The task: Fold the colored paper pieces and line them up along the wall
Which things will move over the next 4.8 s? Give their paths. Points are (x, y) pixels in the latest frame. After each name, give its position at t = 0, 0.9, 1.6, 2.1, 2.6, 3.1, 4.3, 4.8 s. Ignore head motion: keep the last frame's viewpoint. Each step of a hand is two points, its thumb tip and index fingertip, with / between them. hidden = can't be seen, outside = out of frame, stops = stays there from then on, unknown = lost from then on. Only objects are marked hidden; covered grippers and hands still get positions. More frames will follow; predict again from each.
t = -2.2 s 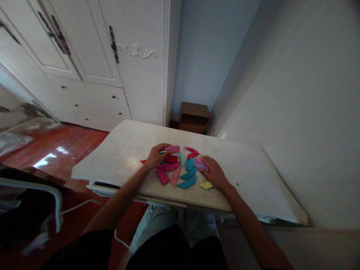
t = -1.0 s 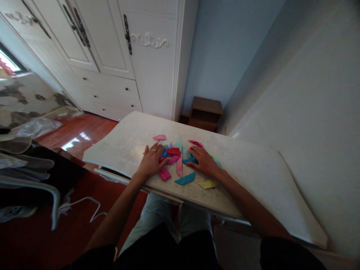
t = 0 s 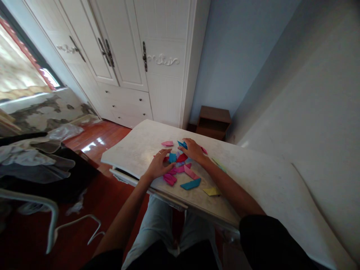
short pink folded paper: (168, 143) (168, 143) (168, 143) (168, 143) (168, 143) (168, 143) (164, 143) (161, 139)
short blue folded paper: (173, 157) (164, 155) (152, 152) (142, 150) stops
long blue folded paper: (191, 184) (191, 184) (191, 184) (191, 184) (189, 183) (169, 172) hidden hidden
wide magenta folded paper: (170, 179) (170, 179) (171, 177) (176, 181) (175, 184) hidden (179, 171) (179, 171)
red folded paper: (182, 158) hidden (191, 160) (185, 160) stops
left hand: (174, 164)/(173, 150) (171, 160)/(170, 149) (170, 167)/(174, 163) (176, 185)/(177, 167) (176, 188)/(177, 165) (175, 180)/(175, 161) (182, 163)/(180, 148) (172, 153)/(171, 145)
right hand: (179, 146)/(182, 140) (192, 162)/(190, 158) (199, 161)/(196, 156) (209, 162)/(211, 154) (191, 188)/(189, 180) (172, 173)/(170, 168) (188, 155)/(192, 145) (208, 151)/(207, 145)

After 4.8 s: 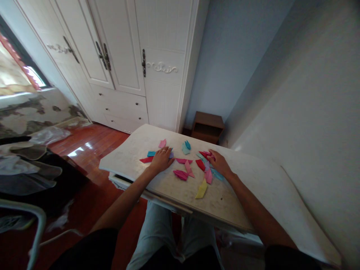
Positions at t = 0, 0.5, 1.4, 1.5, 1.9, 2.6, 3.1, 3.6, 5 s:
yellow folded paper: (201, 190) (201, 190) (201, 190) (201, 190) (201, 190) (201, 190) (191, 195) hidden (187, 190)
red folded paper: hidden hidden hidden hidden hidden (217, 159) (217, 158) (215, 158) (225, 164)
narrow magenta folded paper: hidden hidden hidden hidden hidden (221, 159) (225, 165) (228, 171) (198, 171)
mint folded paper: hidden hidden (204, 174) (204, 173) (202, 170) (198, 165) stops
left hand: (174, 158)/(172, 149) (169, 159)/(169, 153) (196, 187)/(198, 172) (197, 184)/(199, 170) (180, 175)/(179, 164) (178, 177)/(179, 163) (188, 196)/(191, 177) (192, 188)/(193, 176) (183, 179)/(184, 171)
right hand: (208, 156)/(207, 150) (232, 166)/(230, 164) (208, 182)/(205, 172) (200, 179)/(199, 168) (205, 167)/(204, 160) (202, 183)/(195, 174) (219, 164)/(217, 154) (233, 175)/(230, 171) (223, 169)/(221, 166)

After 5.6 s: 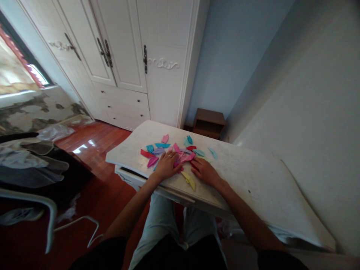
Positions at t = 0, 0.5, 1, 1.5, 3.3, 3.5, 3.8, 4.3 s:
left hand: (181, 165)/(180, 156) (179, 158)/(173, 149) (177, 155)/(173, 149) (179, 157)/(178, 150) (176, 156)/(175, 152) (176, 155)/(175, 152) (175, 155)/(175, 153) (175, 154)/(174, 155)
right hand: (192, 168)/(189, 162) (188, 155)/(185, 151) (194, 147)/(192, 146) (196, 143)/(193, 141) (175, 139)/(173, 135) (172, 140)/(171, 138) (173, 133)/(173, 133) (176, 133)/(178, 131)

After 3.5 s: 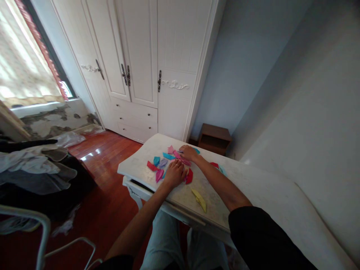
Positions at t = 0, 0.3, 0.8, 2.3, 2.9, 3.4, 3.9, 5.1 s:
short blue folded paper: (156, 160) (156, 160) (156, 160) (156, 160) (157, 163) (158, 152) (157, 151) (155, 148)
long red folded paper: (152, 167) (152, 167) (152, 167) (152, 167) (152, 167) hidden hidden (161, 156)
wide lavender folded paper: (163, 163) (163, 163) (163, 163) (163, 163) hidden hidden (171, 161) (171, 158)
left hand: (186, 170)/(185, 166) (185, 170)/(185, 168) (185, 169)/(184, 170) (178, 167)/(179, 167) (176, 173)/(178, 174) (161, 165)/(161, 160) (162, 164)/(160, 157) (160, 153)/(159, 151)
right hand: (181, 154)/(180, 152) (183, 147)/(183, 147) (185, 147)/(187, 145) (171, 149)/(167, 148) (160, 165)/(154, 163) (164, 157)/(158, 156) (179, 167)/(170, 167) (169, 178)/(166, 176)

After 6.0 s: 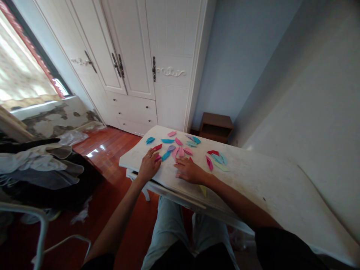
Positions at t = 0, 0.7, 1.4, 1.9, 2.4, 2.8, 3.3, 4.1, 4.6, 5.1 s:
yellow folded paper: (203, 190) (203, 190) (203, 190) (203, 190) (203, 190) (203, 190) (203, 190) (195, 175) (190, 167) (190, 168)
small blue folded paper: (196, 140) (196, 140) (196, 140) (196, 140) (197, 139) (205, 141) (209, 141) stops
pale green folded paper: (221, 167) (221, 167) (221, 167) (221, 167) (221, 167) (221, 167) (221, 167) (217, 173) (215, 175) (213, 177)
mint folded paper: (217, 159) (217, 159) (217, 159) (217, 159) (217, 159) (217, 159) (217, 159) (220, 168) (218, 168) (225, 164)
left hand: (161, 160)/(161, 154) (175, 162)/(176, 154) (187, 169)/(187, 165) (178, 165)/(179, 162) (177, 167)/(179, 165) (175, 165)/(176, 164) (175, 165)/(176, 163) (197, 180)/(199, 173) (215, 176)/(216, 166) (208, 172)/(208, 165)
right hand: (176, 177)/(174, 167) (189, 159)/(190, 158) (200, 156)/(198, 155) (200, 146)/(198, 147) (198, 139)/(197, 138) (204, 140)/(205, 142) (217, 151)/(214, 148) (217, 168)/(216, 162) (216, 171)/(213, 162) (223, 165)/(221, 158)

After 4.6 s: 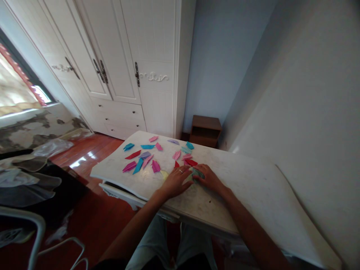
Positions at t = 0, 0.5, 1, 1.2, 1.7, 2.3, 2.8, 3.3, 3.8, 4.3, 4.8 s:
red folded paper: (191, 163) (191, 163) (191, 163) (187, 162) (183, 167) stops
narrow magenta folded paper: (184, 170) (181, 172) (177, 174) stops
pale green folded paper: (192, 181) (190, 183) (190, 183) (190, 183) (188, 194) stops
mint folded paper: (197, 173) (205, 168) (201, 171) (197, 174) (185, 183) stops
left hand: (191, 182)/(192, 171) (184, 178)/(185, 171) (175, 177)/(178, 176) (180, 190)/(183, 189) (180, 193)/(180, 197) (181, 194)/(181, 197) (181, 193)/(180, 196) (180, 192)/(180, 195) (180, 189)/(179, 192) (179, 189)/(179, 191) (178, 187)/(177, 190)
right hand: (193, 176)/(191, 167) (201, 170)/(200, 163) (198, 170)/(195, 165) (191, 169)/(189, 167) (188, 187)/(185, 181) (225, 195)/(225, 193) (226, 196)/(224, 194) (223, 198)/(220, 195) (221, 199)/(217, 197) stops

